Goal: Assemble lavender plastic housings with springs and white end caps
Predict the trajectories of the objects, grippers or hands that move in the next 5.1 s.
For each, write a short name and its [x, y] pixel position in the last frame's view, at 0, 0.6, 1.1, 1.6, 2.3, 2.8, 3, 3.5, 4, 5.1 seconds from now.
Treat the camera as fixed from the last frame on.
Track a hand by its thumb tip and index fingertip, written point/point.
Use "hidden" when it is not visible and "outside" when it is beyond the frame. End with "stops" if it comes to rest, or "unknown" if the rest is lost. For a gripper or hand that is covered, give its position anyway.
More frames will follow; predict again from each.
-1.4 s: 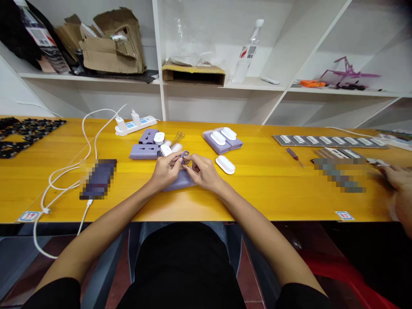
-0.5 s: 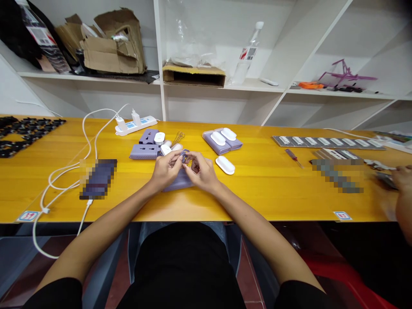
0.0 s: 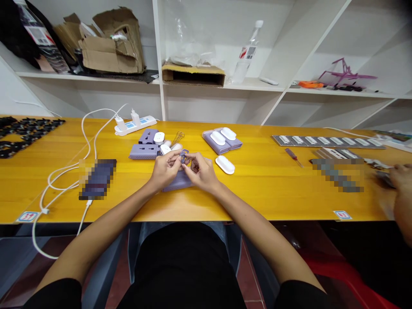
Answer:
right hand: [184, 166]/[185, 158] [183, 166]/[186, 160] [183, 167]/[184, 158] [191, 154]/[191, 160] [187, 158]/[192, 157] [186, 156]/[192, 159] [186, 157]/[191, 159] [183, 160]/[185, 161] [184, 160]/[183, 158] [182, 164]/[181, 161]

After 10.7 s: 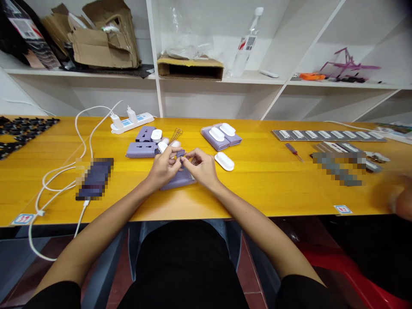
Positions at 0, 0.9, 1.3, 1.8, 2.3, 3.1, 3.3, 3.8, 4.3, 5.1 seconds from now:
long wire spring: hidden hidden hidden hidden [188, 154] [193, 147] [194, 146] [197, 168] [202, 156] [202, 146]
left hand: [185, 160]/[183, 151] [184, 164]/[186, 150] [182, 162]/[188, 150] [183, 161]/[186, 148] [180, 153]/[176, 143] [185, 158]/[182, 147] [186, 160]/[184, 150] [185, 158]/[182, 147] [185, 159]/[183, 148] [184, 158]/[185, 143]
right hand: [182, 158]/[185, 160] [184, 158]/[186, 159] [184, 157]/[186, 158] [183, 156]/[186, 158] [183, 165]/[179, 161] [182, 158]/[186, 152] [183, 159]/[188, 155] [180, 162]/[182, 160] [180, 165]/[184, 156] [187, 151]/[190, 155]

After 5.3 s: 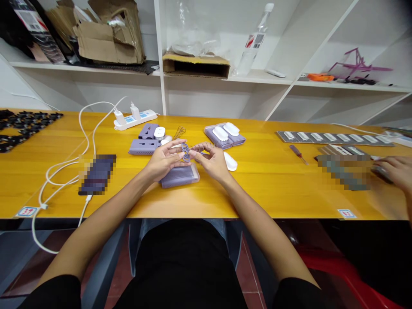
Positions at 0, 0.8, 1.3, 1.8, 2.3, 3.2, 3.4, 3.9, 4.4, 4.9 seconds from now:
short hollow lavender housing cap: hidden [202, 157] [221, 134] [217, 136] [216, 136] [214, 136] [214, 136] [210, 139] [215, 136] [224, 133]
small flat lavender pusher plate: [186, 153] [177, 147] [177, 147] [177, 147] [177, 147] [177, 147] [177, 147] [179, 148] [182, 151] [190, 148]
long wire spring: [206, 149] [196, 133] [195, 140] [195, 142] [196, 141] [195, 141] [195, 141] [194, 143] [198, 144] [203, 140]
left hand: [186, 155]/[187, 142] [178, 145]/[175, 138] [181, 146]/[174, 138] [182, 146]/[174, 138] [183, 147]/[175, 138] [182, 147]/[174, 138] [182, 147]/[175, 138] [184, 149]/[177, 139] [188, 154]/[183, 144] [192, 163]/[186, 143]
right hand: [190, 151]/[192, 152] [201, 162]/[201, 157] [227, 129]/[218, 132] [221, 132]/[218, 136] [219, 133]/[218, 136] [217, 134]/[216, 135] [217, 134]/[215, 135] [211, 138]/[210, 135] [216, 133]/[215, 134] [227, 128]/[225, 132]

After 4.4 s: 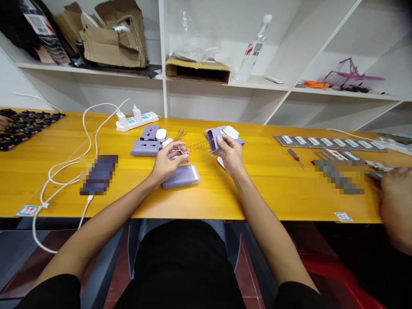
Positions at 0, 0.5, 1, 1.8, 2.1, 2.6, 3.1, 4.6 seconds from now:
long ribbed lavender housing with white end: [181, 176] [181, 176] [185, 174] [175, 146] [169, 136] [172, 137] stops
short hollow lavender housing cap: [216, 139] [224, 136] [230, 135] [231, 134] [233, 133] [233, 133] [231, 133] [224, 135]
small flat lavender pusher plate: [183, 153] [191, 149] [195, 146] [198, 136] [202, 132] [199, 130] [196, 131] [195, 136]
long wire spring: [200, 146] [204, 143] [209, 140] [212, 134] [215, 133] [213, 131] [211, 132] [208, 135]
left hand: [190, 156]/[185, 146] [193, 164]/[188, 145] [193, 187]/[193, 165] [161, 128]/[168, 133] [159, 128]/[163, 132] [162, 129]/[163, 133] [162, 129]/[164, 135] [167, 132]/[165, 134]
right hand: [217, 136]/[215, 137] [227, 131]/[225, 135] [234, 130]/[230, 135] [237, 130]/[231, 134] [240, 129]/[234, 133] [239, 128]/[233, 132] [237, 129]/[232, 133] [227, 133]/[225, 131]

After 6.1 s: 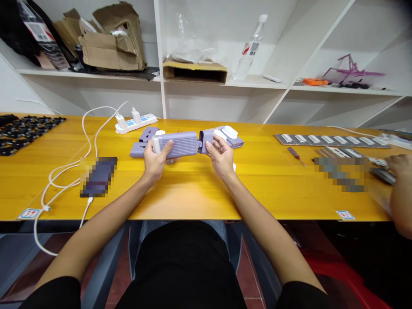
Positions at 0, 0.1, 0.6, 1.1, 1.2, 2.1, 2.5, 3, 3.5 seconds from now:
long ribbed lavender housing with white end: [176, 145] [176, 145] [177, 144] [179, 145] [180, 145] [180, 147] [180, 147] [182, 148] [198, 150]
short hollow lavender housing cap: [206, 142] [205, 142] [207, 143] [207, 143] [208, 143] [205, 146] [204, 147] [207, 143] [214, 138]
left hand: [172, 140]/[164, 139] [173, 141]/[164, 140] [174, 140]/[164, 138] [176, 142]/[164, 140] [176, 142]/[164, 141] [178, 144]/[164, 144] [179, 144]/[165, 144] [183, 152]/[171, 142] [195, 171]/[188, 150]
right hand: [207, 143]/[209, 133] [206, 143]/[208, 133] [207, 144]/[204, 135] [201, 147]/[203, 138] [202, 148]/[203, 138] [199, 151]/[201, 139] [196, 152]/[197, 139] [195, 154]/[204, 130] [209, 140]/[210, 136]

